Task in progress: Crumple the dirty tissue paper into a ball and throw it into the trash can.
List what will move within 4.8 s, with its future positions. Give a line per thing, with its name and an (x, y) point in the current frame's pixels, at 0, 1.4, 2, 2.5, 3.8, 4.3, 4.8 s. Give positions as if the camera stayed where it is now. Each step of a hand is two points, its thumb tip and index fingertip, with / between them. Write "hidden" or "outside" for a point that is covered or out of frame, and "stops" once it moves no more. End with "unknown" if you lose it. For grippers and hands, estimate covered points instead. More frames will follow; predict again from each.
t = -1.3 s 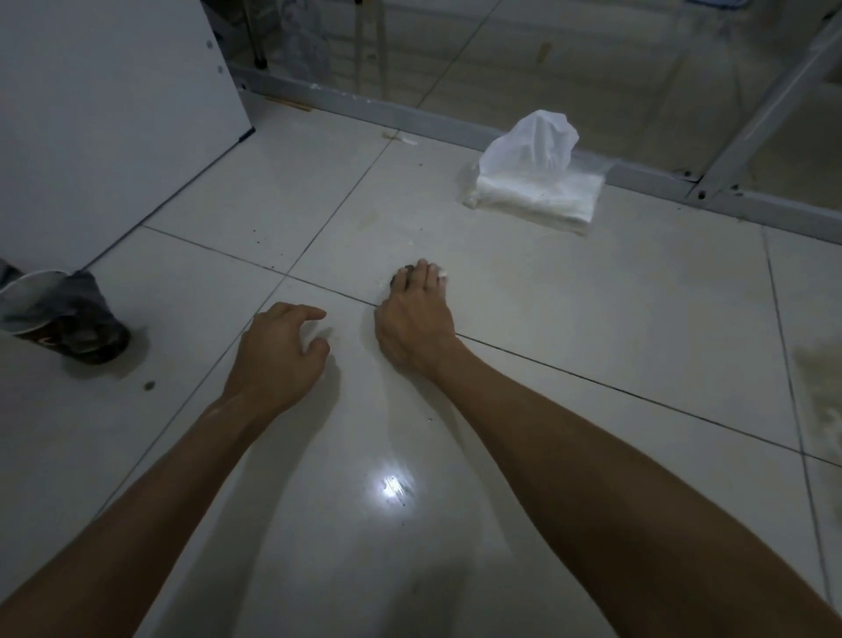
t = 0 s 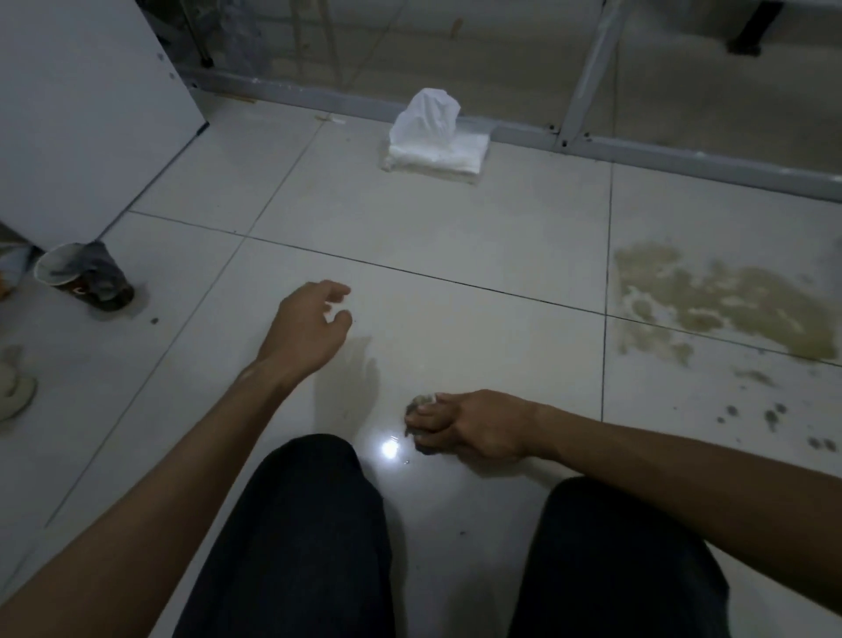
dirty gray crumpled tissue wad: (420, 412) (601, 338) (585, 281) (585, 193) (430, 215) (427, 202) (613, 196)
left hand: (344, 305)/(349, 285) (590, 332)/(592, 333) (541, 270)/(553, 254) (462, 231)/(462, 216) (380, 223)/(382, 206) (350, 234)/(350, 217) (421, 234)/(423, 217)
right hand: (434, 448)/(430, 447) (654, 338)/(636, 322) (563, 323)/(580, 284) (556, 212)/(591, 194) (390, 265)/(417, 215) (405, 236)/(418, 199) (573, 218)/(603, 196)

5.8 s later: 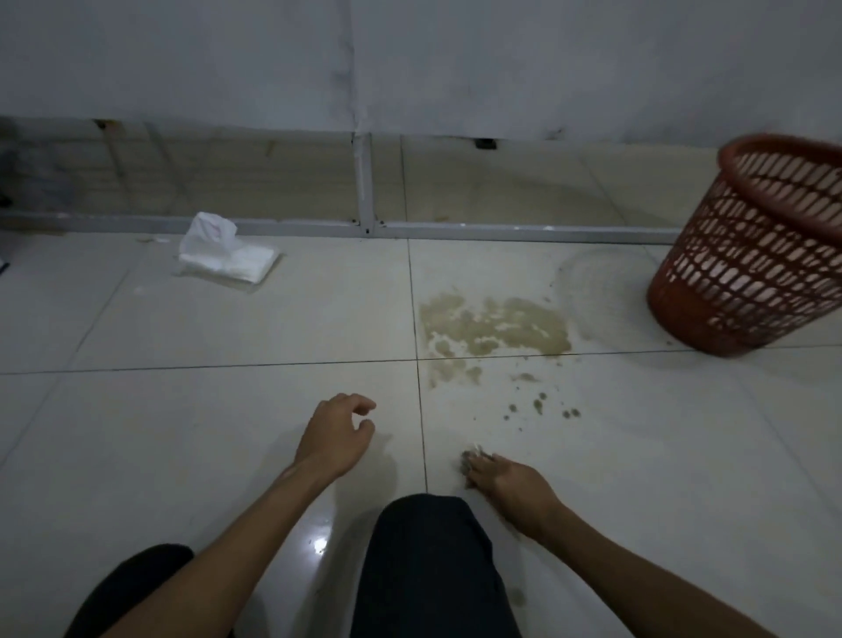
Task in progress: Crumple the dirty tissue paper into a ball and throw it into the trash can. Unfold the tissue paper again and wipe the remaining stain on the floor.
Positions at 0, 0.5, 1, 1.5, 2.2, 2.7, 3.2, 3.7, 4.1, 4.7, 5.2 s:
dirty gray crumpled tissue wad: (471, 462) (575, 331) outside hidden hidden hidden hidden hidden hidden hidden hidden
clear plastic pack of white tissues: (229, 258) (229, 258) (229, 258) (229, 258) (229, 258) (227, 266) (239, 282) (246, 285) (249, 280) (251, 283) (255, 276)
white tissue sheet: (209, 233) (209, 233) (209, 233) (209, 233) (209, 233) (209, 233) (209, 233) (224, 257) (227, 245) (200, 230) (263, 218)
left hand: (366, 418)/(374, 401) (503, 329)/(511, 316) (657, 189)/(655, 170) (563, 220)/(563, 201) (270, 306)/(267, 294) (215, 302)/(206, 290) (257, 285)/(222, 279) (270, 293)/(238, 285) (272, 295)/(233, 283) (275, 298)/(222, 289) (221, 262)/(227, 260)
right hand: (479, 491)/(458, 496) (599, 335)/(581, 325) outside (668, 167)/(675, 152) (282, 286)/(280, 273) (256, 302)/(250, 284) (242, 263)/(256, 240) (226, 245)/(234, 246) (217, 243)/(243, 227) (210, 205)/(214, 210) (281, 195)/(280, 190)

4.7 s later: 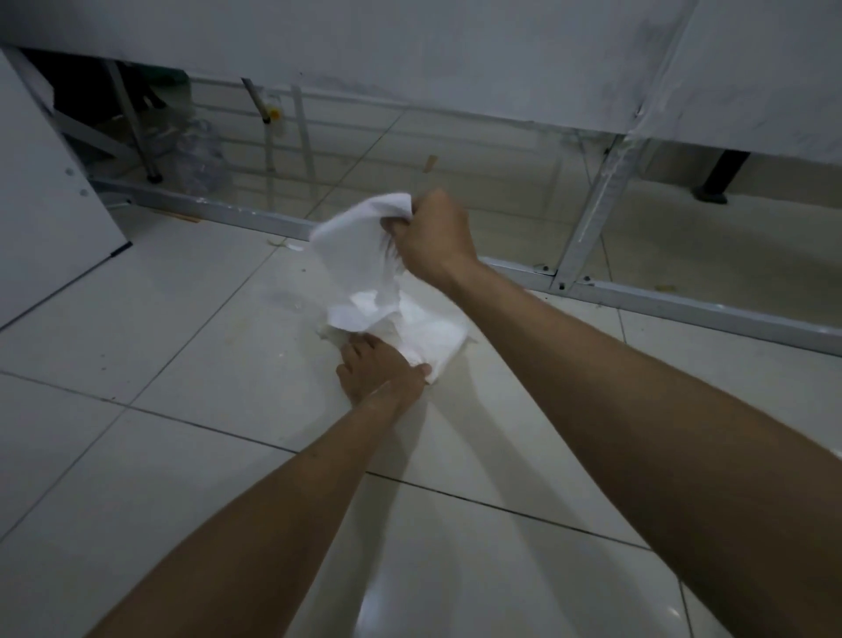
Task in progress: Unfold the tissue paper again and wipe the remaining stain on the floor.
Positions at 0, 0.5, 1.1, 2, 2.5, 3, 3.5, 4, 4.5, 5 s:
clear plastic pack of white tissues: (399, 332) (410, 325) (410, 325) (410, 325) (410, 325) (410, 325) (371, 317) (392, 340) (439, 334) (384, 313)
white tissue sheet: (359, 245) (463, 240) (635, 330) (780, 517) (748, 519) (706, 522) stops
white tissue sheet: (364, 313) (364, 313) (364, 313) (364, 313) (364, 313) (364, 313) (364, 313) (373, 286) (414, 230) (517, 285)
left hand: (426, 361)/(358, 331) (383, 303)/(389, 298) (589, 327)/(591, 299) (720, 502)/(689, 421) (744, 564)/(719, 487) (576, 412)/(562, 358) (411, 355)/(356, 325) (426, 346)/(358, 312) (445, 317)/(369, 298) (489, 299)/(506, 292)
right hand: (391, 210)/(392, 219) (522, 212)/(520, 203) (706, 321)/(689, 319) outside outside/(784, 584) (633, 416)/(619, 377) (363, 300)/(379, 272) (391, 247)/(397, 267) (460, 143)/(451, 162) (640, 210)/(629, 217)

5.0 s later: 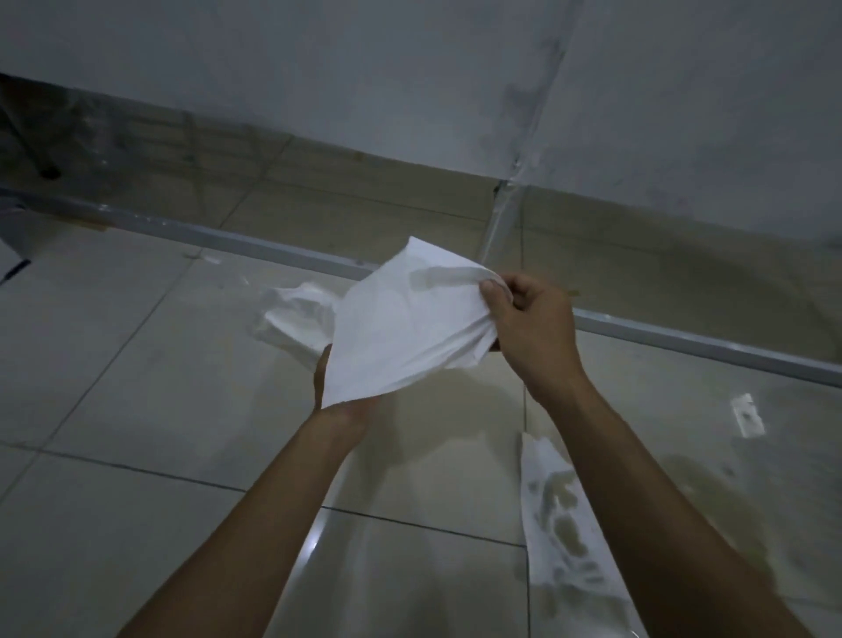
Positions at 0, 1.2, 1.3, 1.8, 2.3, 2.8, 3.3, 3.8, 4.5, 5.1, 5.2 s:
white tissue sheet: (563, 520) (563, 520) (563, 520) (554, 507) (567, 492) (571, 499) (572, 511) (575, 508) (558, 499) (548, 483) (550, 486)
white tissue sheet: (408, 320) (660, 537) (659, 537) (644, 525) (662, 524) (669, 532) (659, 527) (632, 516) (584, 496) (568, 504) (568, 505)
left hand: (372, 345)/(382, 343) (649, 512)/(624, 461) (673, 535)/(638, 471) (650, 546)/(614, 483) (621, 560)/(589, 485) (600, 571)/(569, 495) (578, 552)/(532, 483) (576, 551)/(550, 495) (551, 514)/(573, 466) (527, 533)/(566, 491) (526, 539)/(559, 495)
right hand: (486, 281)/(476, 288) (786, 564)/(788, 549) (749, 546)/(749, 522) (669, 538)/(665, 505) (630, 558)/(617, 508) (637, 591)/(623, 520) (690, 563)/(736, 550) (653, 525)/(693, 507) (536, 527)/(596, 497) (579, 624)/(557, 541) (577, 617)/(562, 537)

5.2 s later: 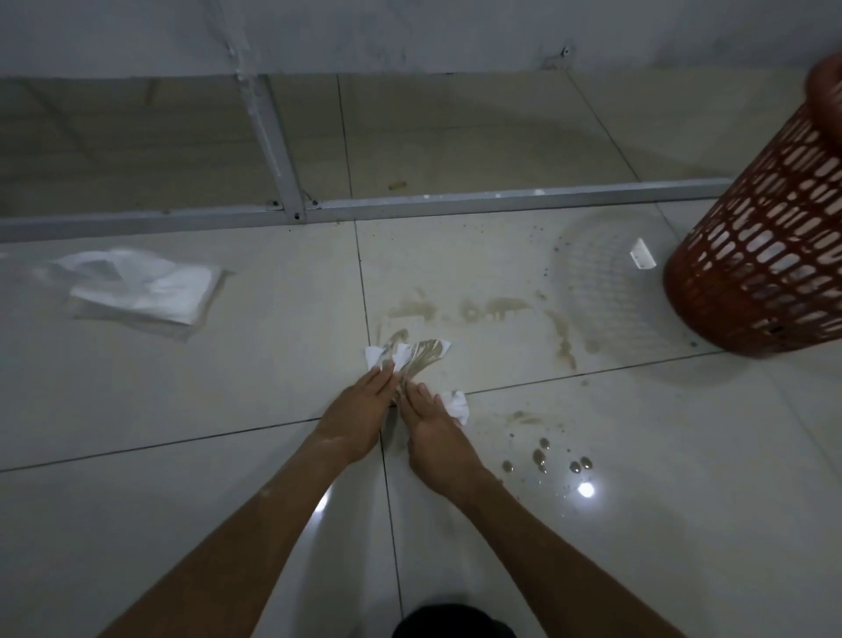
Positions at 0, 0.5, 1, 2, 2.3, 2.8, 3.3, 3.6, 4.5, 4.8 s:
white tissue sheet: (387, 355) (402, 367) (382, 366) (411, 400) (516, 394) (454, 408) (574, 436) (542, 415) (539, 408) (594, 415)
white tissue sheet: (422, 368) (424, 364) (406, 362) (411, 400) (515, 394) (454, 408) (573, 435) (541, 414) (537, 407) (591, 415)
left hand: (372, 402)/(395, 359) (363, 380)/(393, 337) (362, 377)/(364, 358) (350, 423)/(365, 389) (371, 431)/(390, 398) (381, 429)/(397, 395) (400, 431)/(411, 404) (385, 400)/(394, 377) (405, 398)/(410, 377) (431, 398)/(436, 378)
right hand: (425, 444)/(407, 392) (397, 412)/(427, 377) (380, 378)/(420, 342) (382, 463)/(399, 408) (487, 449)/(507, 401) (402, 465)/(440, 407) (540, 489)/(552, 443) (480, 445)/(526, 413) (517, 463)/(524, 415) (537, 443)/(575, 421)

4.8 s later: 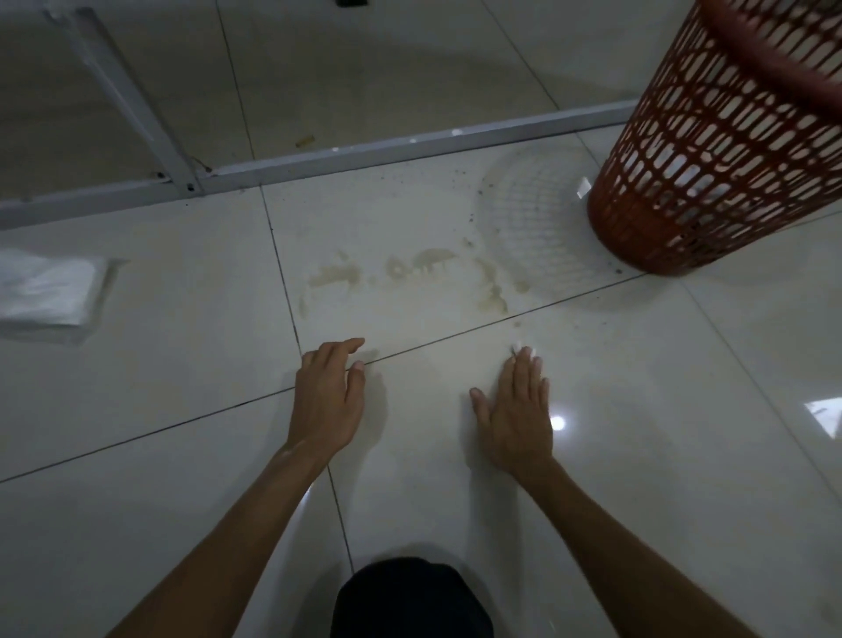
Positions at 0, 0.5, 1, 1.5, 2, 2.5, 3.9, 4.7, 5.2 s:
white tissue sheet: (524, 354) (531, 298) (359, 228) (258, 315) (391, 250) (509, 290) (493, 204) (248, 389) (267, 413)
white tissue sheet: (524, 354) (531, 298) (359, 228) (258, 315) (391, 250) (509, 290) (493, 204) (248, 389) (267, 413)
left hand: (355, 362)/(361, 341) (332, 335)/(337, 315) (257, 306)/(260, 291) (223, 313)/(226, 296) (239, 321)/(243, 304) (248, 322)/(251, 304) (224, 310)/(225, 294) (195, 393)/(205, 371) (311, 450)/(307, 417)
right hand: (472, 390)/(512, 363) (464, 281)/(525, 290) (316, 256)/(357, 225) (252, 383)/(257, 322) (365, 291)/(390, 251) (448, 296)/(501, 292) (454, 217)/(495, 204) (252, 471)/(249, 396) (373, 393)/(362, 375)

